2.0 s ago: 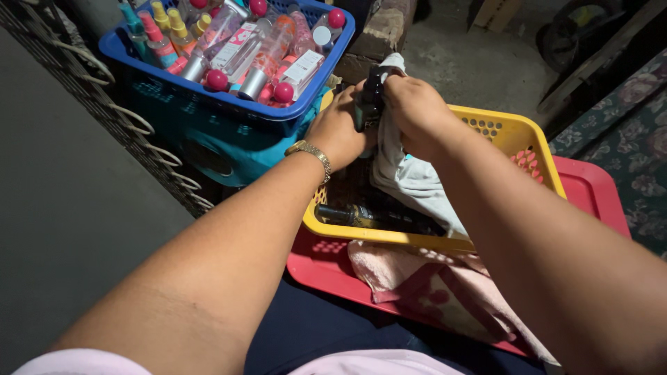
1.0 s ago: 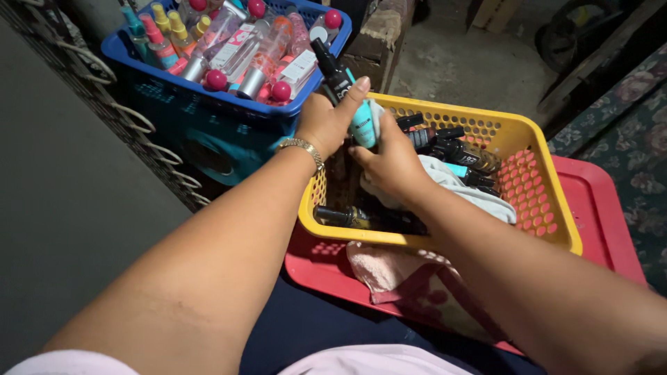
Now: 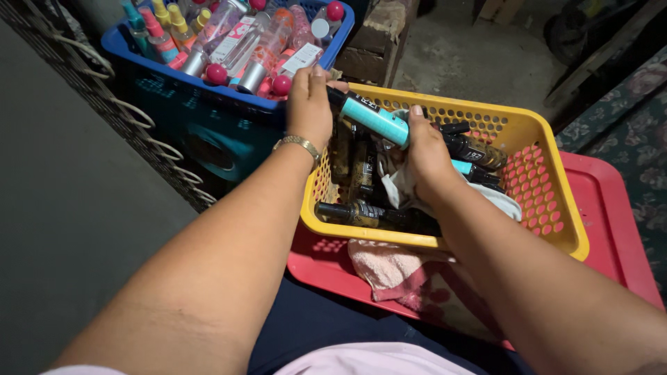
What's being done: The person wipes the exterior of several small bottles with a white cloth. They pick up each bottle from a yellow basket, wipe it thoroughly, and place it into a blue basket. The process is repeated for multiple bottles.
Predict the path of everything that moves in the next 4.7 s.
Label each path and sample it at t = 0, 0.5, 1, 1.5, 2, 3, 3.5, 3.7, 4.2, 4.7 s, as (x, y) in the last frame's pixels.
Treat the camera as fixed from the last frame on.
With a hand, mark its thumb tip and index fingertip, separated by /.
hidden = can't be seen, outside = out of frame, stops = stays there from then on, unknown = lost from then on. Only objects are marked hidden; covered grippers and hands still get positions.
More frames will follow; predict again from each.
turquoise and black spray bottle: (368, 116) (376, 117) (376, 109) (380, 103) (362, 106) (396, 114) (397, 114) (394, 110) (382, 123) (380, 124)
white cloth: (404, 183) (401, 177) (400, 171) (412, 158) (459, 184) (415, 165) (408, 172) (408, 172) (405, 182) (404, 176)
left hand: (317, 64)/(330, 70) (329, 74)/(341, 86) (366, 86)/(347, 85) (360, 86)/(351, 92) (373, 96)/(364, 100) (378, 109)/(359, 108) (388, 110)/(363, 95) (376, 105)/(352, 109) (368, 95)/(350, 121) (359, 91)/(346, 89)
right hand: (416, 108)/(393, 124) (421, 110)/(403, 127) (424, 106)/(400, 122) (451, 100)/(458, 86) (376, 143)/(378, 93) (449, 104)/(422, 105) (444, 105)/(431, 120) (449, 98)/(441, 104) (421, 107)/(416, 124) (420, 112)/(399, 118)

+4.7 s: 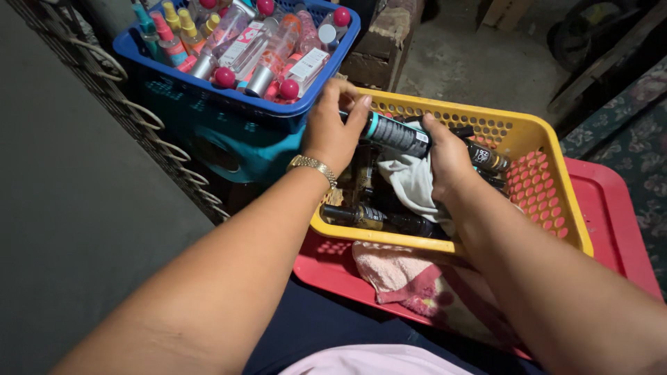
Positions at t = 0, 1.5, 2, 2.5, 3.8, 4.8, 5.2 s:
turquoise and black spray bottle: (388, 131) (369, 126) (371, 127) (384, 118) (389, 120) (401, 119) (398, 118)
white cloth: (412, 183) (439, 207) (429, 207) (448, 205) (417, 196) (414, 185) (418, 183)
left hand: (368, 98)/(355, 96) (368, 96)/(350, 111) (364, 102)/(350, 113) (348, 86)/(341, 103) (385, 109)/(363, 84) (398, 140)/(385, 114) (393, 138)/(375, 118)
right hand: (428, 119)/(407, 125) (362, 141)/(369, 111) (365, 146)/(371, 113) (395, 144)/(402, 112) (396, 147)/(413, 117) (423, 130)/(432, 90) (430, 130)/(439, 101)

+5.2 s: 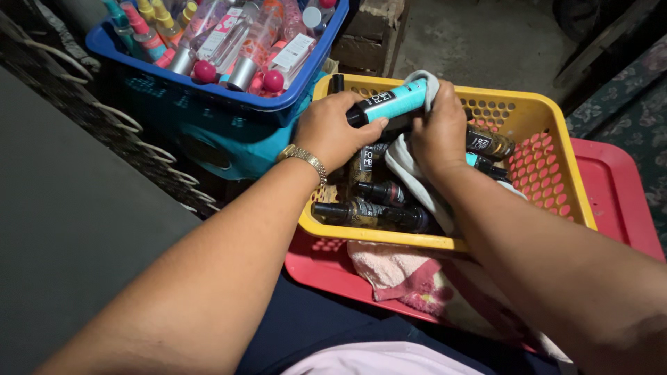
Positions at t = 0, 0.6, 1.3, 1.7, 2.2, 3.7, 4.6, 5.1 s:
turquoise and black spray bottle: (388, 104) (384, 104) (369, 117) (378, 113) (382, 114) (391, 103) (378, 108) (375, 105)
white cloth: (411, 171) (415, 167) (400, 176) (463, 184) (401, 167) (429, 161) (464, 187) (465, 185)
left hand: (383, 125)/(364, 106) (376, 127)/(365, 95) (373, 132)/(366, 105) (371, 123)/(360, 101) (385, 131)/(364, 102) (380, 132)/(369, 99) (362, 117)/(357, 96) (364, 94)/(351, 93)
right hand: (421, 116)/(430, 85) (447, 101)/(451, 72) (392, 106)/(388, 100) (365, 125)/(367, 98) (415, 90)/(414, 95) (451, 85)/(433, 76) (364, 122)/(365, 99) (401, 136)/(393, 93)

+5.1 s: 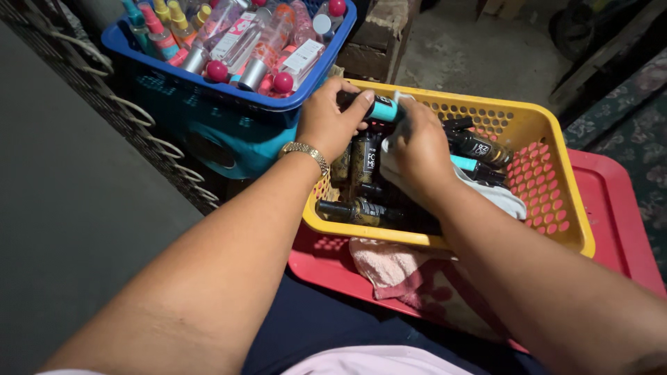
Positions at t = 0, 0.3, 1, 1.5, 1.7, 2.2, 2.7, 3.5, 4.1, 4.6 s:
turquoise and black spray bottle: (382, 108) (378, 110) (392, 107) (379, 108) (380, 107) (383, 109) (369, 103) (363, 120) (371, 112) (378, 112)
white cloth: (469, 187) (467, 187) (486, 192) (472, 187) (479, 191) (411, 171) (404, 164) (465, 188) (402, 173) (400, 158)
left hand: (372, 97)/(359, 95) (356, 84)/(354, 82) (361, 91)/(352, 102) (361, 102)/(355, 90) (357, 98)/(354, 89) (350, 98)/(353, 92) (344, 90)/(340, 77) (338, 86)/(339, 75) (364, 92)/(354, 93) (374, 97)/(365, 89)
right hand: (407, 138)/(400, 97) (386, 133)/(368, 91) (409, 134)/(423, 98) (391, 137)/(377, 87) (402, 138)/(389, 93) (427, 113)/(432, 95) (414, 103)/(408, 86) (391, 122)/(384, 111) (398, 120)/(389, 99) (417, 107)/(415, 96)

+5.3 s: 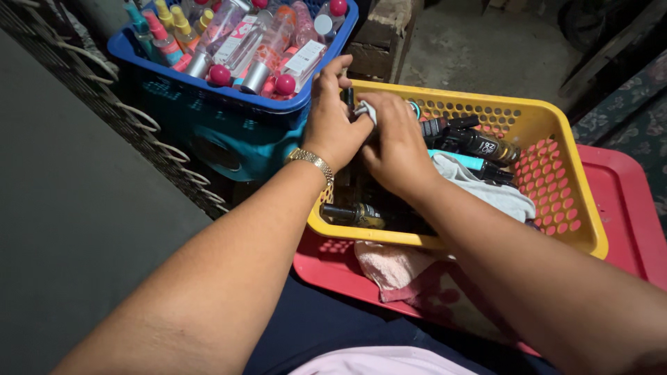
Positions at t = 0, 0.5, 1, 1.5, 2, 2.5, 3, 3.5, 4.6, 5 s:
white cloth: (475, 187) (481, 187) (413, 168) (407, 172) (475, 189) (392, 120) (409, 133) (410, 133) (471, 191) (466, 185)
left hand: (368, 110)/(347, 56) (349, 95)/(328, 56) (374, 94)/(362, 111) (351, 96)/(353, 88) (372, 111)/(371, 92) (338, 90)/(336, 69) (383, 107)/(371, 112) (384, 106)/(360, 79) (371, 105)/(363, 99) (366, 102)/(364, 109)
right hand: (368, 142)/(366, 96) (388, 134)/(391, 91) (422, 129)/(428, 91) (395, 130)/(415, 94) (379, 131)/(389, 93) (397, 131)/(405, 100) (431, 130)/(428, 94) (433, 119)/(427, 92) (375, 130)/(371, 87) (397, 105)/(393, 104)

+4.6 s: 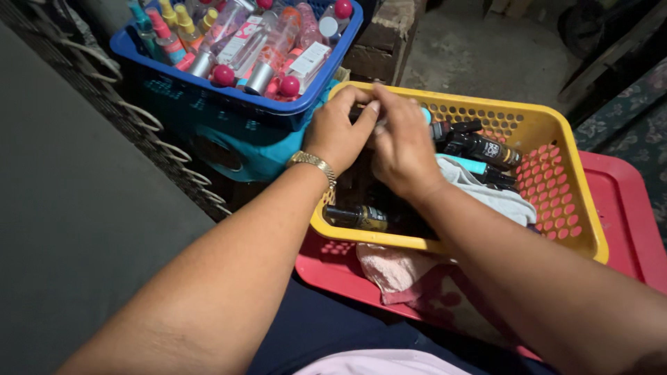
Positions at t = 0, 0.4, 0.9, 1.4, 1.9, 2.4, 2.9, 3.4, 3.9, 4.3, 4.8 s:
turquoise and black spray bottle: (390, 116) (384, 121) (385, 118) (386, 118) (387, 112) (399, 110) (400, 109) (401, 108) (394, 123) (393, 120) (381, 127)
white cloth: (475, 192) (470, 186) (402, 170) (413, 166) (414, 166) (415, 162) (417, 169) (424, 164) (415, 179) (411, 168) (483, 194)
left hand: (376, 105)/(368, 99) (370, 101)/(368, 109) (365, 101)/(359, 86) (358, 96)/(350, 87) (365, 110)/(363, 83) (388, 129)/(373, 98) (387, 134)/(372, 105) (388, 132)/(374, 100) (382, 142)/(374, 111) (389, 141)/(371, 115) (381, 139)/(368, 115)
right hand: (379, 130)/(376, 87) (402, 104)/(398, 104) (408, 102)/(407, 107) (446, 102)/(430, 112) (442, 102)/(432, 108) (462, 94)/(433, 108) (462, 92)/(435, 98) (476, 97)/(461, 97) (403, 115)/(407, 99) (430, 110)/(426, 101) (390, 123)/(387, 111)

